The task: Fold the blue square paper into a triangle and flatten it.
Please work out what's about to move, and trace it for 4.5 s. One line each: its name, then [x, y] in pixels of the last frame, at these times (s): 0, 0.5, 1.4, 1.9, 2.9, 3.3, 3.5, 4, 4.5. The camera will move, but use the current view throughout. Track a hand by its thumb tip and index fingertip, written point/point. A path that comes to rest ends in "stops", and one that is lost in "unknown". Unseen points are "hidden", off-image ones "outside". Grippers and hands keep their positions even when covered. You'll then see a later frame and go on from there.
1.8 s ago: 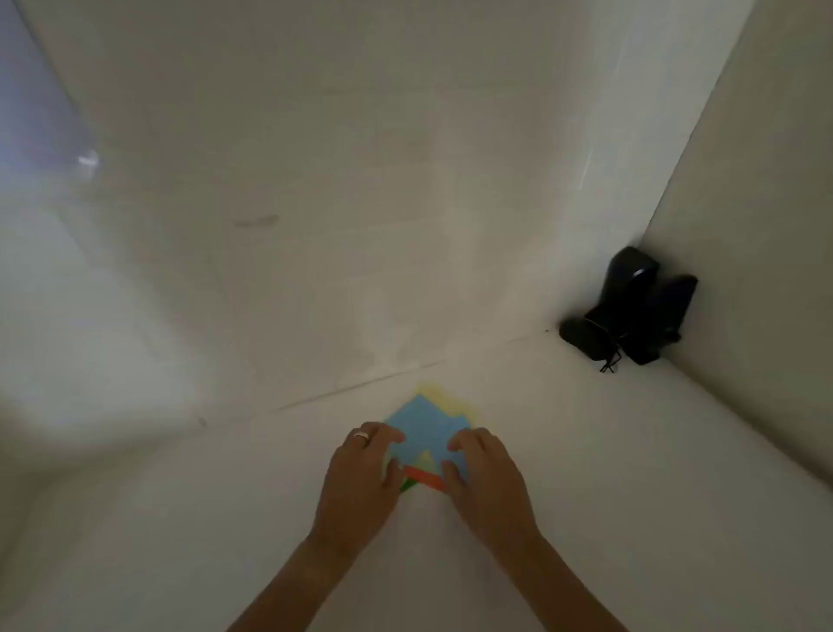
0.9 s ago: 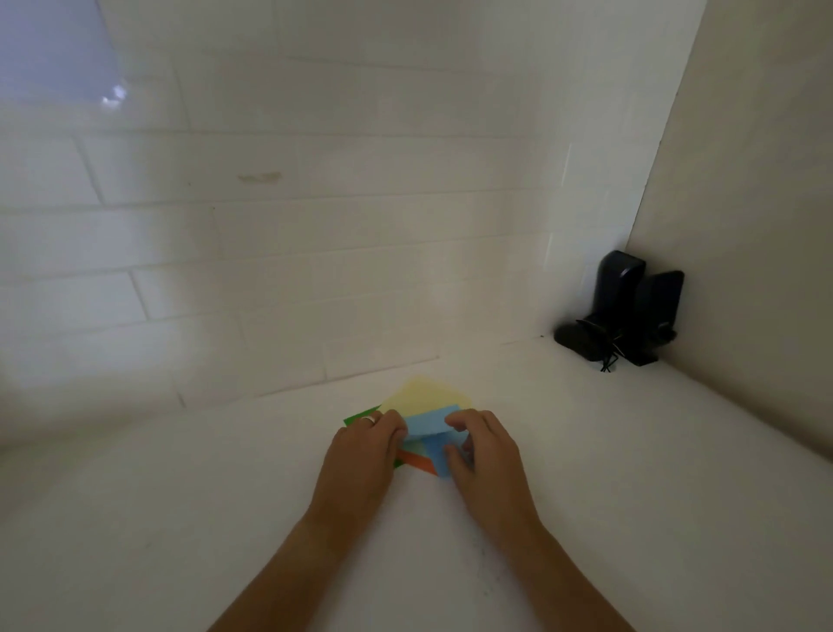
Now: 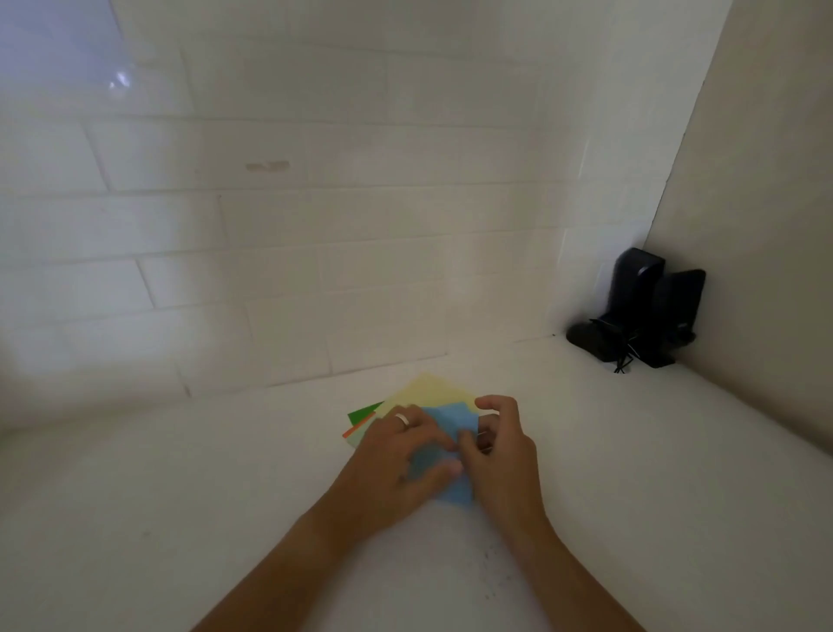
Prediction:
blue square paper: [446, 463] [432, 455] [416, 448] [430, 467] stops
left hand: [459, 460]/[453, 447] [407, 411]/[399, 407] [424, 424]/[424, 406] [439, 432]/[443, 408] [426, 434]/[451, 418] [425, 434]/[451, 417] [424, 434]/[450, 418] stops
right hand: [466, 433]/[476, 406] [444, 437]/[461, 408] [438, 440]/[438, 432] [442, 429]/[442, 432] [453, 418]/[464, 449] [453, 420]/[463, 450] [452, 420]/[462, 448] [461, 418]/[458, 446] [467, 416]/[469, 447]

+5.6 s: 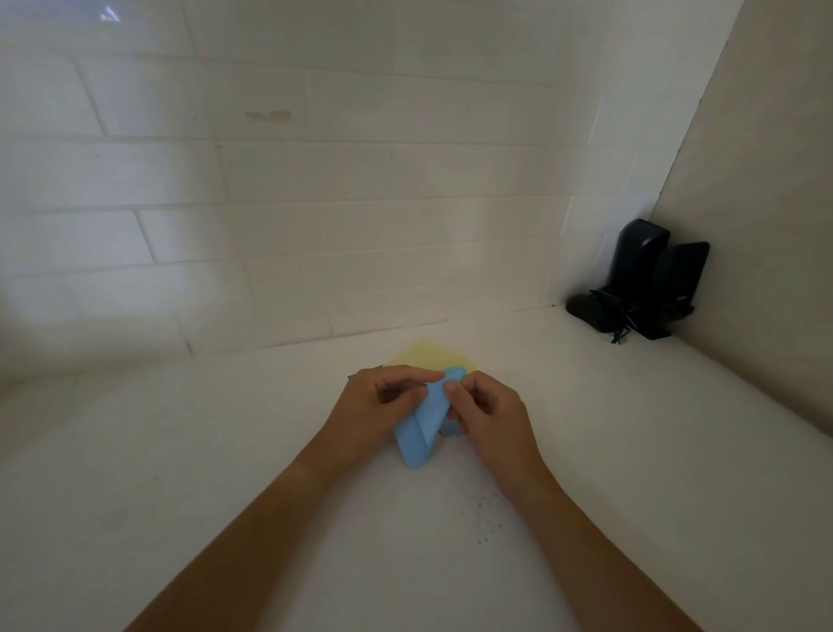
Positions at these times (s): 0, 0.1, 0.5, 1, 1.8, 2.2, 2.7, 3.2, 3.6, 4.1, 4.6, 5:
blue square paper: [423, 422] [423, 422] [422, 420] [425, 418] [428, 411] [426, 405] [424, 400] [419, 393] [428, 406] [430, 431] [431, 443] [431, 446]
left hand: [420, 388]/[438, 374] [420, 389]/[439, 375] [422, 389]/[426, 388] [421, 385]/[431, 373] [418, 385]/[425, 384] [413, 381]/[418, 380] [408, 377]/[409, 379] [402, 372]/[404, 373] [414, 382]/[416, 385] [420, 381]/[422, 387] [422, 383]/[427, 389] [419, 383]/[428, 390]
right hand: [450, 383]/[456, 407] [450, 384]/[456, 409] [450, 385]/[450, 405] [448, 386]/[454, 419] [442, 391]/[462, 422] [439, 392]/[464, 424] [444, 392]/[444, 404] [441, 395]/[440, 402] [443, 387]/[444, 397] [431, 403]/[436, 414] [429, 399]/[433, 416] [424, 406]/[435, 419]

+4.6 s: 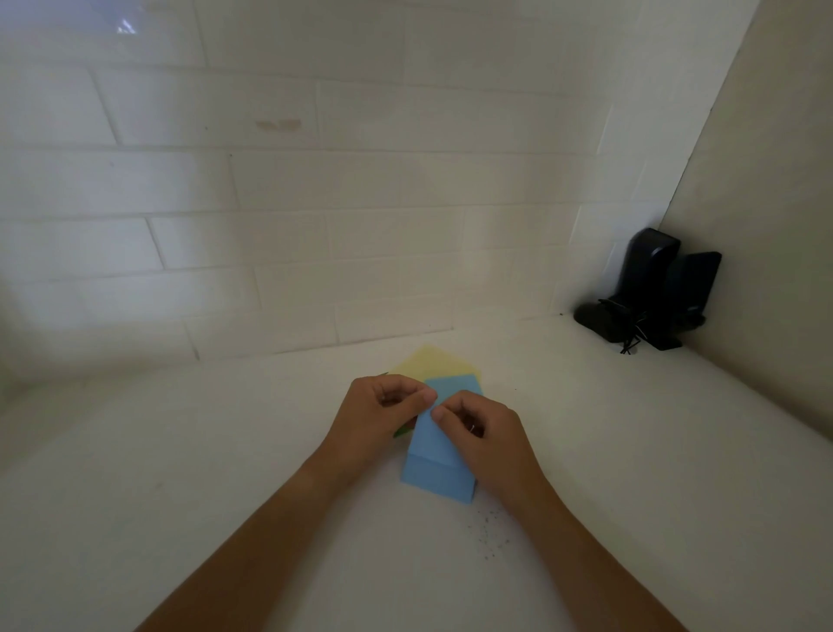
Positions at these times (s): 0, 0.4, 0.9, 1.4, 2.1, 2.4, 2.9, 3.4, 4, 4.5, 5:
blue square paper: [437, 453] [438, 457] [440, 454] [445, 464] [434, 449] [432, 446] [429, 440] [420, 426] [417, 414] [424, 425] [438, 443]
left hand: [429, 393]/[434, 399] [426, 392]/[435, 399] [427, 392]/[432, 402] [432, 402]/[435, 411] [425, 392]/[423, 407] [437, 394]/[429, 416] [435, 396]/[426, 416] [423, 388]/[422, 402] [420, 377]/[416, 398] [420, 382]/[413, 403] [423, 385]/[425, 398]

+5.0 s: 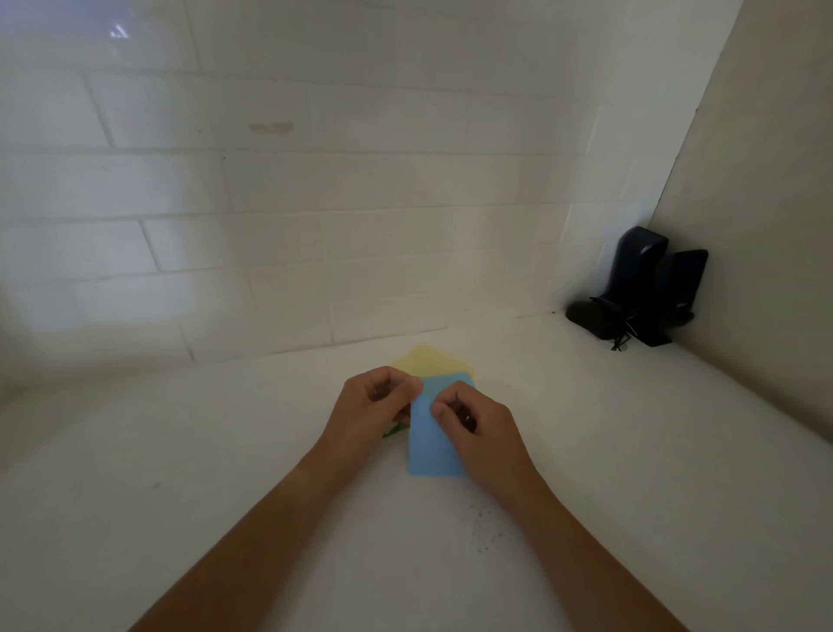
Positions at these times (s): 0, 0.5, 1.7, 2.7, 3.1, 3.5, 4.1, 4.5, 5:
blue square paper: [432, 439] [427, 432] [423, 407] [421, 412] [419, 412] [422, 418] [417, 424] [416, 423] [422, 436]
left hand: [417, 383]/[419, 396] [397, 387]/[406, 375] [403, 385]/[404, 394] [399, 378]/[416, 387] [413, 388]/[410, 378] [418, 388]/[421, 387] [418, 387]/[422, 388] [420, 384]/[424, 389] [422, 390]/[423, 399]
right hand: [435, 403]/[441, 420] [442, 405]/[447, 420] [432, 411]/[436, 410] [449, 412]/[430, 400] [462, 415]/[447, 401] [435, 405]/[438, 423] stops

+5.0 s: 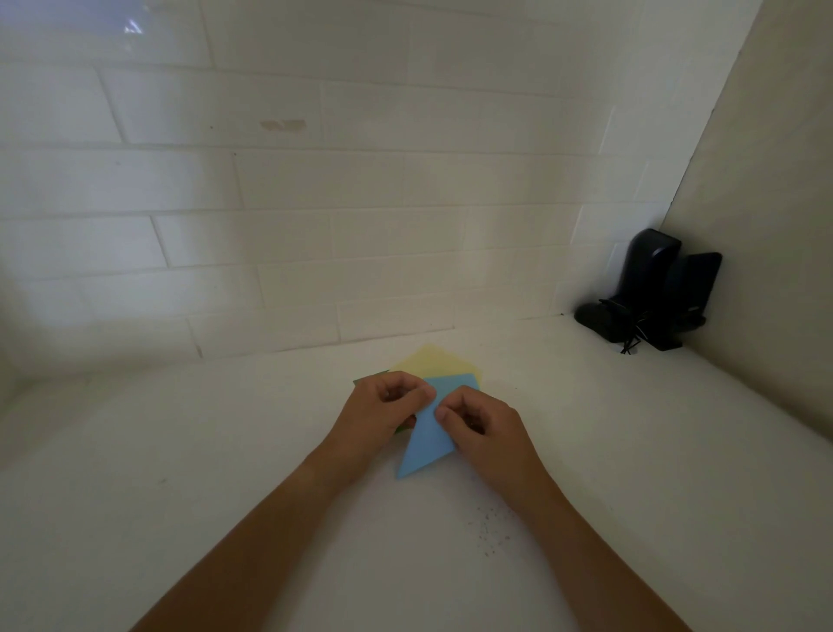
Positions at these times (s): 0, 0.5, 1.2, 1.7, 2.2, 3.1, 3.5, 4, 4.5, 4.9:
blue square paper: [428, 437] [431, 445] [425, 437] [416, 421] [421, 423] [441, 432] [440, 442] [439, 436] [449, 444] [430, 438]
left hand: [429, 391]/[430, 400] [432, 396]/[438, 403] [426, 388]/[429, 400] [419, 382]/[418, 396] [421, 387]/[422, 396] [433, 402]/[431, 397] [432, 402]/[434, 401] [422, 393]/[427, 402] [441, 411]/[438, 419] [431, 400]/[433, 413]

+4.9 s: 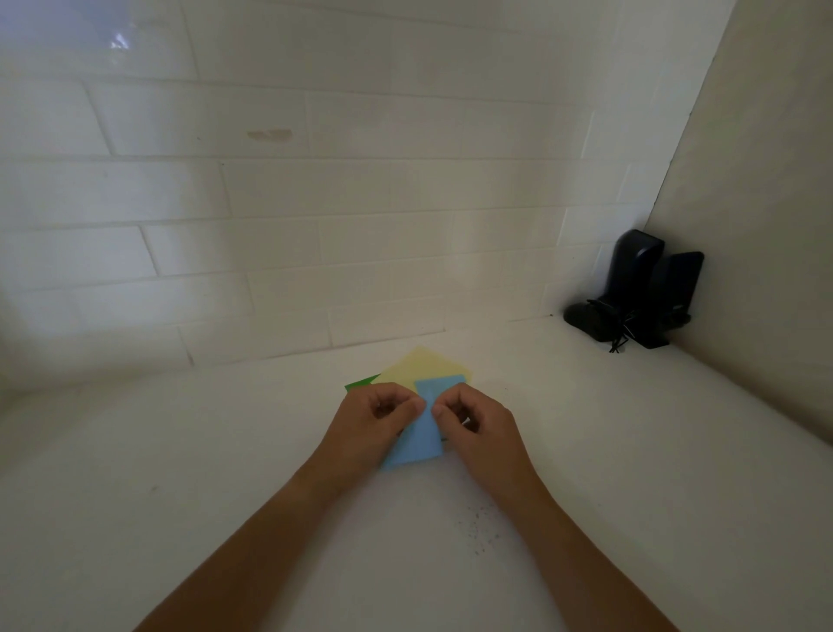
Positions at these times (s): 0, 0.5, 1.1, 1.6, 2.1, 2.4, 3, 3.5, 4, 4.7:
left hand: [421, 402]/[423, 415] [427, 417]/[428, 425] [410, 425]/[424, 412] [419, 415]/[415, 388] [416, 417]/[421, 403] [448, 452]/[424, 410] [399, 417]/[417, 388] [424, 398]/[417, 402] [422, 404]/[413, 406] [402, 418]/[418, 409]
right hand: [438, 409]/[438, 421] [448, 401]/[446, 413] [446, 406]/[451, 385] [439, 415]/[437, 385] [458, 412]/[441, 405] [438, 408]/[438, 410] [443, 408]/[443, 396] [431, 411]/[437, 407] [429, 414]/[436, 414] [432, 413]/[432, 409]

